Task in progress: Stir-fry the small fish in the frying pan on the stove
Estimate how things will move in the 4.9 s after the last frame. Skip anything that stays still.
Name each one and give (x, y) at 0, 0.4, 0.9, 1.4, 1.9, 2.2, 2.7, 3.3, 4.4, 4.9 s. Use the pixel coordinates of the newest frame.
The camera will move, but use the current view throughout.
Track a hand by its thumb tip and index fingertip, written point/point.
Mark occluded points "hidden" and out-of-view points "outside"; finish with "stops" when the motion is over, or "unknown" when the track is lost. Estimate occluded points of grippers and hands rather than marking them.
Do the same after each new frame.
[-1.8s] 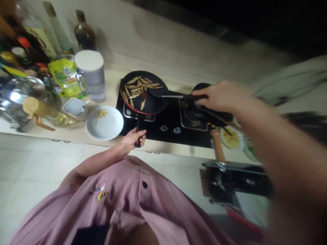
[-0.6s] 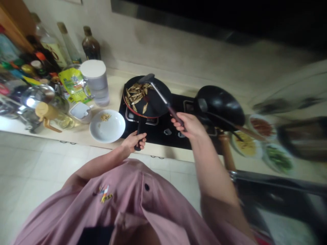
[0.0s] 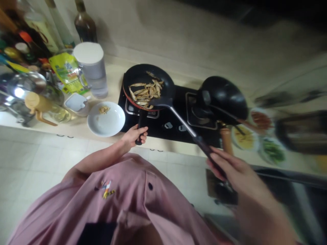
black spatula with steel shaft: (184, 122) (171, 110) (174, 116) (160, 110) (172, 114) (159, 109) (157, 105) (159, 92) (180, 110) (170, 118)
right hand: (212, 154)/(206, 147) (187, 132)/(185, 129) (191, 141)/(190, 137) (173, 129)/(173, 125) (189, 141)/(190, 136) (176, 133)/(176, 128) (170, 126)/(170, 122) (169, 112)/(168, 112) (189, 138)/(184, 136) (185, 145)/(184, 140)

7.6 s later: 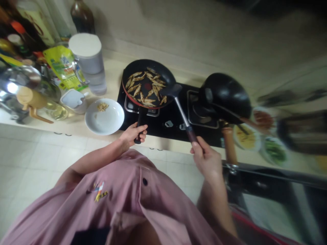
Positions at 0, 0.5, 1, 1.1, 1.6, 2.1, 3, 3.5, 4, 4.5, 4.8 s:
black spatula with steel shaft: (181, 111) (172, 107) (163, 102) (165, 103) (168, 107) (168, 110) (178, 93) (173, 85) (185, 109) (170, 101) (170, 92)

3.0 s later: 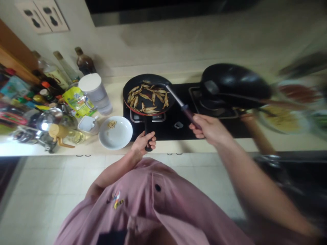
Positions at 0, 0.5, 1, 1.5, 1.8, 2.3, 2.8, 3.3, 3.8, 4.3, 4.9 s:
black spatula with steel shaft: (176, 97) (170, 92) (188, 110) (169, 107) (167, 99) (168, 101) (174, 97) (171, 97) (170, 99) (166, 99) (153, 97)
right hand: (191, 115)/(190, 118) (178, 110)/(178, 113) (201, 138)/(194, 138) (184, 128)/(179, 129) (180, 119)/(176, 122) (181, 120)/(177, 123) (186, 116)/(182, 119) (185, 115)/(180, 118) (186, 118)/(180, 120) (180, 118)/(179, 118) (168, 110)/(167, 110)

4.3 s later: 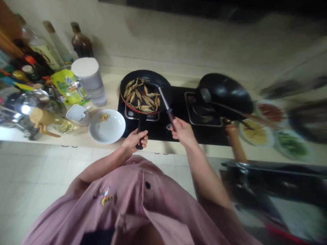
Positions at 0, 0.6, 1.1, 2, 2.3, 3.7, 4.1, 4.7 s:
black spatula with steel shaft: (164, 99) (152, 94) (157, 99) (166, 105) (162, 100) (152, 125) (152, 125) (152, 119)
white plate with chopped garlic: (107, 127) (107, 127) (107, 127) (107, 126) (107, 124) (109, 133) stops
batch of small fried fish: (142, 95) (142, 98) (144, 99) (144, 99) (147, 101) stops
left hand: (150, 131)/(143, 133) (150, 131)/(143, 133) (150, 131)/(144, 133) (105, 140)/(102, 136) (105, 138)/(103, 135) (118, 164)/(116, 163) (121, 166)/(119, 165) (115, 163)/(117, 162)
right hand: (173, 120)/(173, 119) (164, 111)/(163, 110) (172, 118)/(173, 114) (172, 127)/(172, 123) (165, 118)/(165, 116) unknown

